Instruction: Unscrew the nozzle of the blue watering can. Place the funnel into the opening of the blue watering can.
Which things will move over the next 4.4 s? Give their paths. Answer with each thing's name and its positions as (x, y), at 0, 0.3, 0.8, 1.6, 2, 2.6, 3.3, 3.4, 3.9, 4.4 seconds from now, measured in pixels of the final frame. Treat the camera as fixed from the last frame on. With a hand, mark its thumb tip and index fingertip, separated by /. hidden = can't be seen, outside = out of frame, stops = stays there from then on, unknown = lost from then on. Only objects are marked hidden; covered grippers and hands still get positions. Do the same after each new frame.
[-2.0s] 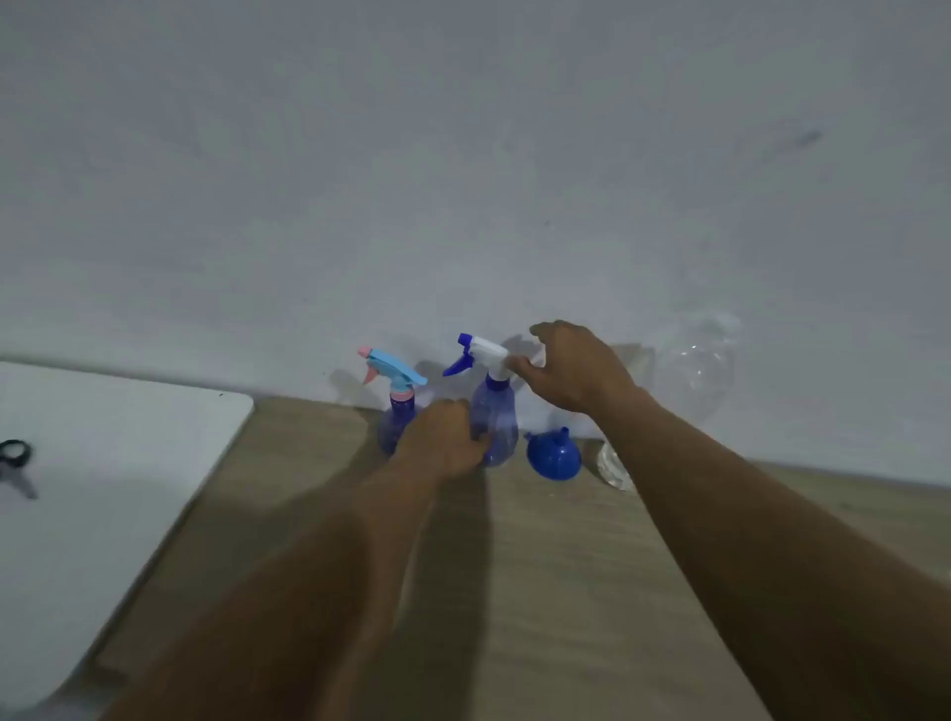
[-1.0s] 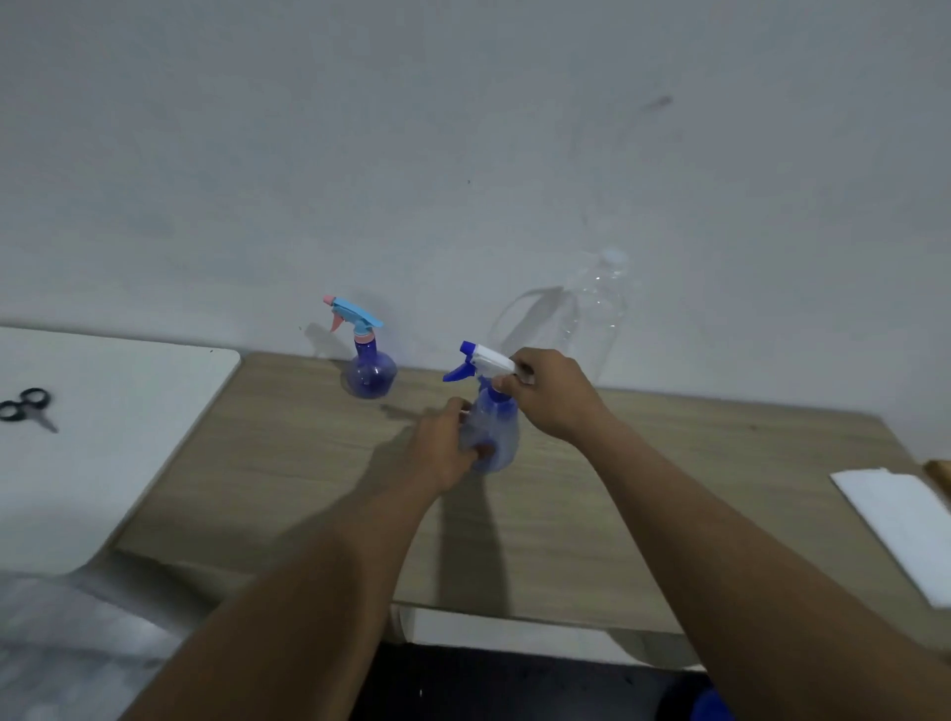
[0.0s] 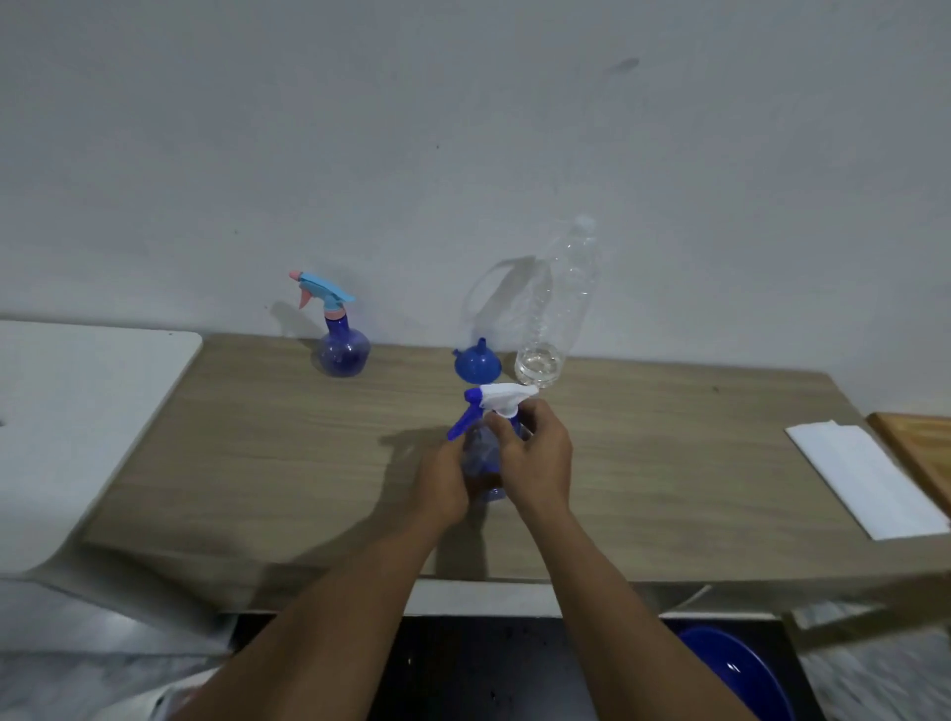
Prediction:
translucent blue spray bottle body: (483, 459) (484, 462) (481, 456) (481, 459) (476, 452) (474, 450) (485, 448) (482, 446) (470, 435) (472, 433)
white and blue spray nozzle with tube: (498, 400) (505, 403) (508, 404) (503, 403) (504, 398) (498, 395) (562, 278) (585, 276) (561, 368) (536, 441)
left hand: (474, 469)/(475, 438) (476, 471)/(476, 428) (500, 477)/(489, 426) (493, 475)/(483, 424) (492, 487)/(491, 429) (494, 461)/(494, 433) (505, 473)/(480, 420) (496, 474)/(479, 421) (480, 468)/(469, 414) (483, 460)/(468, 411)
right hand: (494, 418)/(502, 410) (491, 422)/(510, 404) (491, 425)/(502, 405) (493, 422)/(506, 403) (488, 421)/(496, 402) (490, 412)/(519, 366) (561, 297)/(589, 250) (578, 296)/(601, 251) (567, 384)/(577, 374) (548, 451)/(555, 435)

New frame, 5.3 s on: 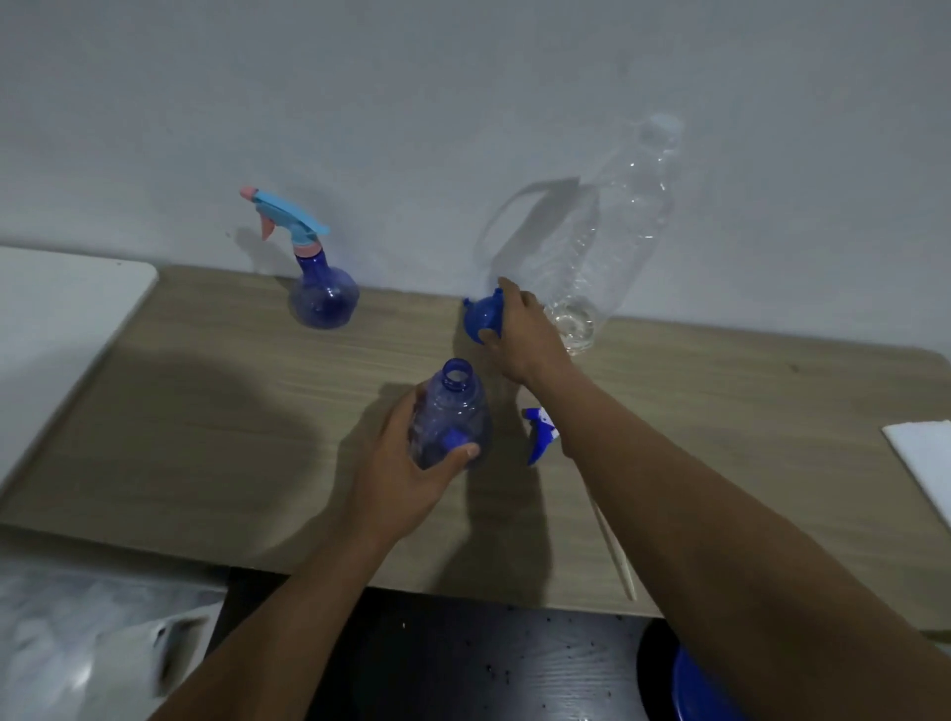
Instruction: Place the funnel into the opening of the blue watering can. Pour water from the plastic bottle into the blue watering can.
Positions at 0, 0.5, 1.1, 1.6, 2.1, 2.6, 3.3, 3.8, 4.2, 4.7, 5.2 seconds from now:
blue plastic funnel: (484, 317) (480, 338) (511, 316) (466, 325) (472, 352) (469, 353) stops
clear plastic bottle: (612, 238) (612, 238) (612, 238) (612, 238) (612, 238) (612, 238) (612, 238) (612, 238) (627, 225) (699, 273) (769, 432)
white bottle cap: (663, 129) (663, 129) (663, 129) (663, 129) (663, 129) (663, 129) (663, 129) (663, 129) (646, 133) (728, 143) (824, 307)
left hand: (474, 449)/(440, 392) (473, 448)/(439, 386) (488, 455)/(440, 376) (488, 452)/(453, 391) (485, 451)/(452, 386) (486, 447)/(448, 384) (426, 443)/(384, 385) (692, 308)/(674, 248) (636, 301)/(565, 249) (698, 330)/(637, 269) (754, 496)/(684, 384)
right hand: (488, 332)/(500, 282) (481, 358)/(486, 302) (499, 315)/(528, 281) (462, 380)/(506, 286) (458, 395)/(510, 306) (450, 406)/(502, 311) (520, 345)/(566, 277) (667, 229)/(718, 176) (632, 226)/(678, 145) (724, 255)/(772, 160) (808, 435)/(864, 333)

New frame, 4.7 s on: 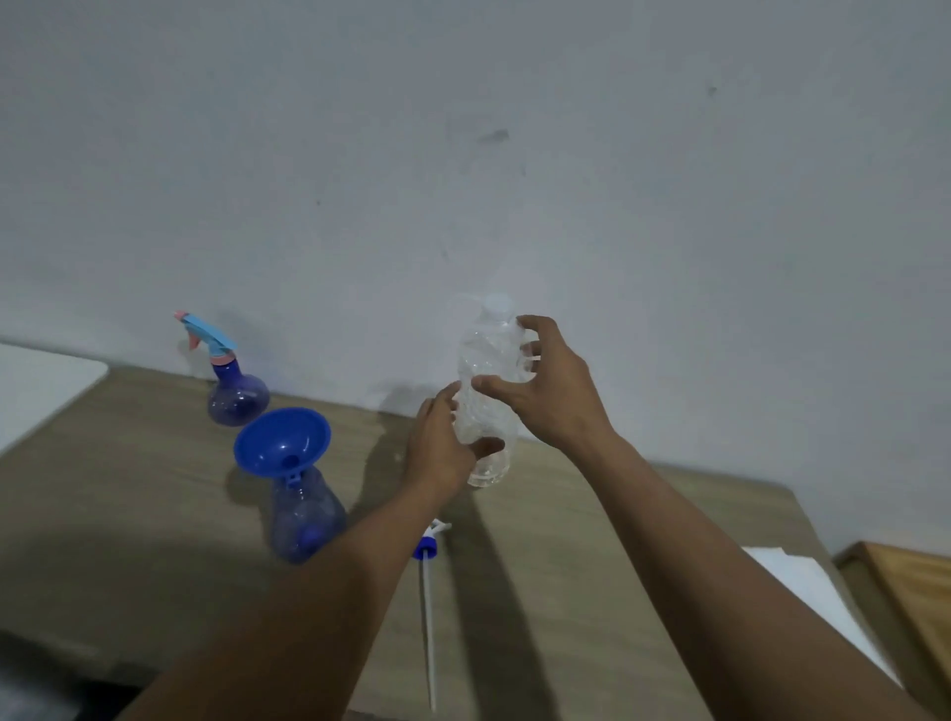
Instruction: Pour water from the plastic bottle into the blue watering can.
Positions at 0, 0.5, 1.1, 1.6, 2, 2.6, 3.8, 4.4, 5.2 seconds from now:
clear plastic bottle: (489, 394) (508, 521) (506, 521) (509, 514) (510, 505) (513, 504) (517, 494) (503, 494) (426, 423)
white bottle cap: (498, 305) (534, 420) (542, 437) (542, 425) (539, 413) (554, 390) (540, 639) stops
left hand: (506, 441)/(466, 389) (521, 589)/(484, 485) (541, 570)/(496, 480) (543, 555)/(495, 468) (540, 545)/(497, 463) (544, 541)/(498, 455) (535, 554)/(493, 468) (393, 494)/(394, 454) (301, 468)/(275, 420)
right hand: (475, 379)/(520, 318) (488, 514)/(552, 441) (520, 435)/(542, 436) (529, 427)/(538, 419) (524, 418)/(527, 410) (542, 395)/(544, 370) (560, 599)/(572, 557) (475, 473)/(556, 419) (415, 420)/(389, 328)

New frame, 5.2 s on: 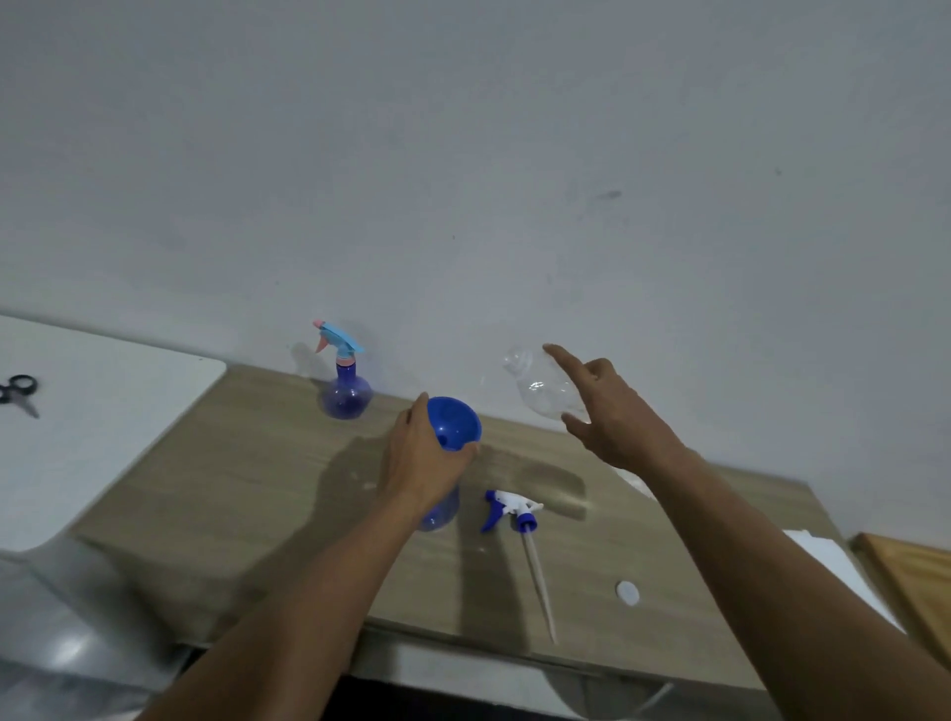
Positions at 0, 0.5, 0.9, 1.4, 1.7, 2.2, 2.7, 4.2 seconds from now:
clear plastic bottle: (576, 413) (572, 402) (576, 405) (552, 412) (573, 431) (584, 430) (584, 421) (580, 409)
right hand: (561, 411)/(550, 342) (558, 411)/(535, 344) (573, 410)/(519, 347) (534, 398)/(515, 326) (537, 408)/(509, 333) (546, 415)/(498, 351) (556, 414)/(494, 359) (565, 399)/(499, 361)

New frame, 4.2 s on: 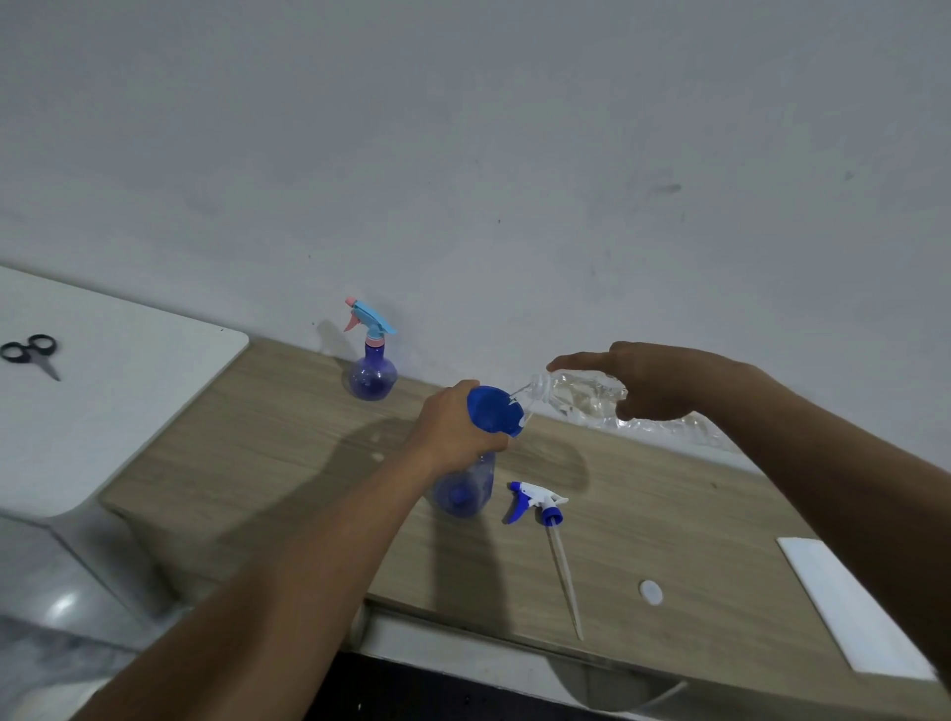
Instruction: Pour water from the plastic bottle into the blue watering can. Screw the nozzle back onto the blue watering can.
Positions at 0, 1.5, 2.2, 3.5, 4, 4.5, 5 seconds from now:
blue plastic funnel: (495, 412) (495, 411) (492, 412) (482, 406) (485, 405) (485, 407) (517, 403)
clear plastic bottle: (636, 410) (612, 438) (637, 424) stops
left hand: (509, 440)/(488, 391) (512, 438)/(496, 401) (511, 442)/(487, 390) (485, 470)/(464, 434) (486, 468)/(472, 435) stops
right hand: (617, 398)/(549, 354) (605, 422)/(640, 360) (631, 432)/(710, 377) (470, 425)/(489, 378) (474, 428)/(489, 381) (475, 433)/(484, 368) (501, 418)/(510, 379)

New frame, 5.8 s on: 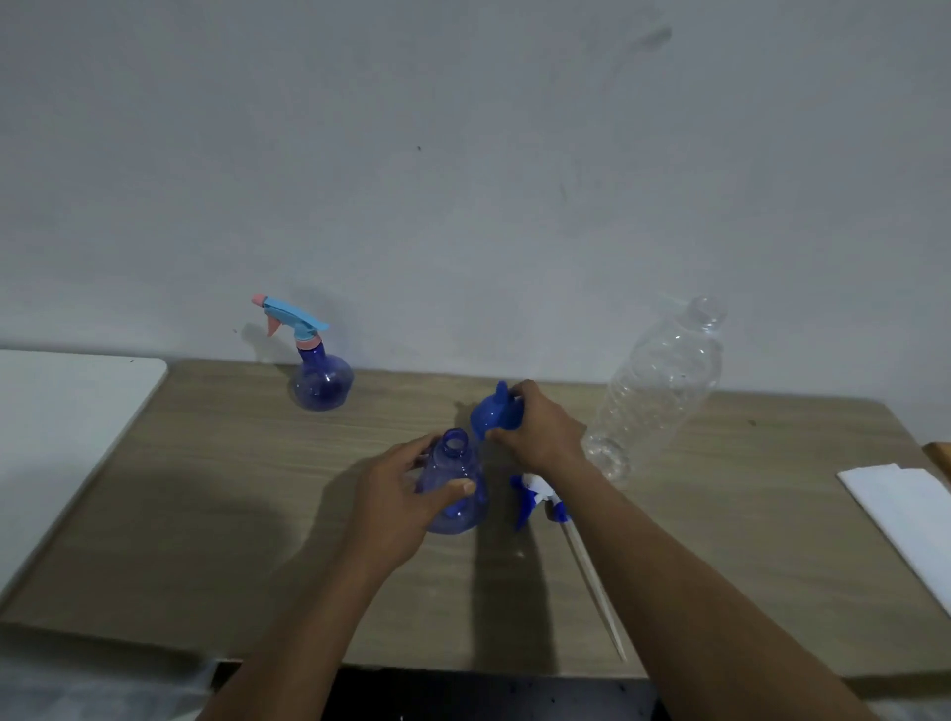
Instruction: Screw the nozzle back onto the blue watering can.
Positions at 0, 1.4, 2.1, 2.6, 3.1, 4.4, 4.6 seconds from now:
white and blue spray nozzle with tube: (538, 492) (553, 431) (495, 255) (445, 404) (442, 415) (454, 412) (453, 411)
blue plastic funnel: (498, 413) (498, 451) (498, 451) (498, 451) (498, 451) (498, 451) hidden
left hand: (468, 487)/(450, 437) (481, 503)/(465, 449) (470, 499)/(461, 453) stops
right hand: (489, 433)/(509, 394) (562, 458)/(558, 423) (491, 289)/(508, 227) (455, 418)/(454, 392) (461, 440)/(447, 400) (460, 459)/(464, 442) (462, 461)/(463, 444)

